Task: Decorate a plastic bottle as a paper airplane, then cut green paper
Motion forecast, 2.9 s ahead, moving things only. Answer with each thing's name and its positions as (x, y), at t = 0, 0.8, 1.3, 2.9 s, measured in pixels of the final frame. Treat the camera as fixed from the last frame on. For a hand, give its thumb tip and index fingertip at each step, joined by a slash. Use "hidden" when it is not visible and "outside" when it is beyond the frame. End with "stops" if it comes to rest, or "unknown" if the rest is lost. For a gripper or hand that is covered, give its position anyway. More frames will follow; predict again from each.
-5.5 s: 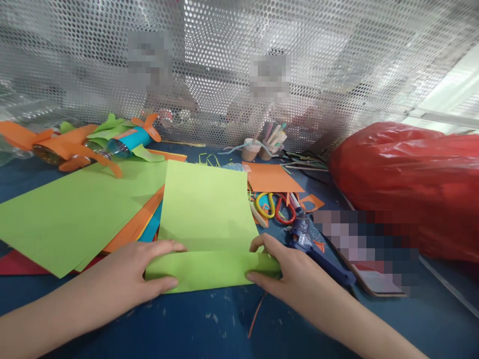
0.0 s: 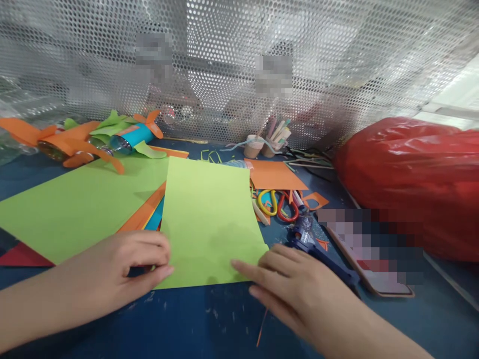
light green paper sheet: (209, 220) (209, 219) (209, 220) (261, 193)
right hand: (254, 282)/(235, 271) (234, 303)/(206, 282) (235, 280)/(219, 262) (321, 211)/(308, 199)

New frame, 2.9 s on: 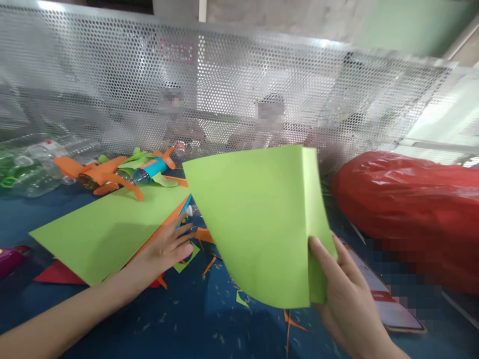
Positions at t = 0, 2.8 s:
light green paper sheet: (258, 219) (175, 230)
left hand: (193, 242)/(188, 211) (199, 256)/(195, 237)
right hand: (306, 235)/(298, 225) (228, 242)/(226, 220)

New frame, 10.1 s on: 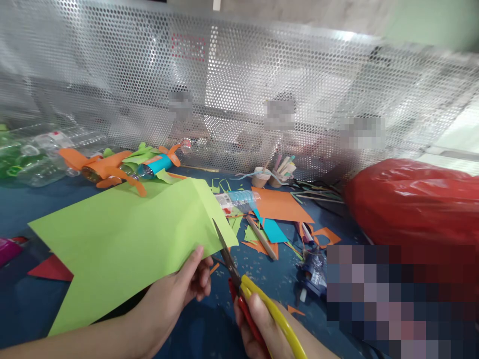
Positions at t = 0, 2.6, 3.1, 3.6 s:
left hand: (208, 244)/(210, 267) (213, 261)/(215, 297) (216, 260)/(215, 296) (216, 259)/(210, 295)

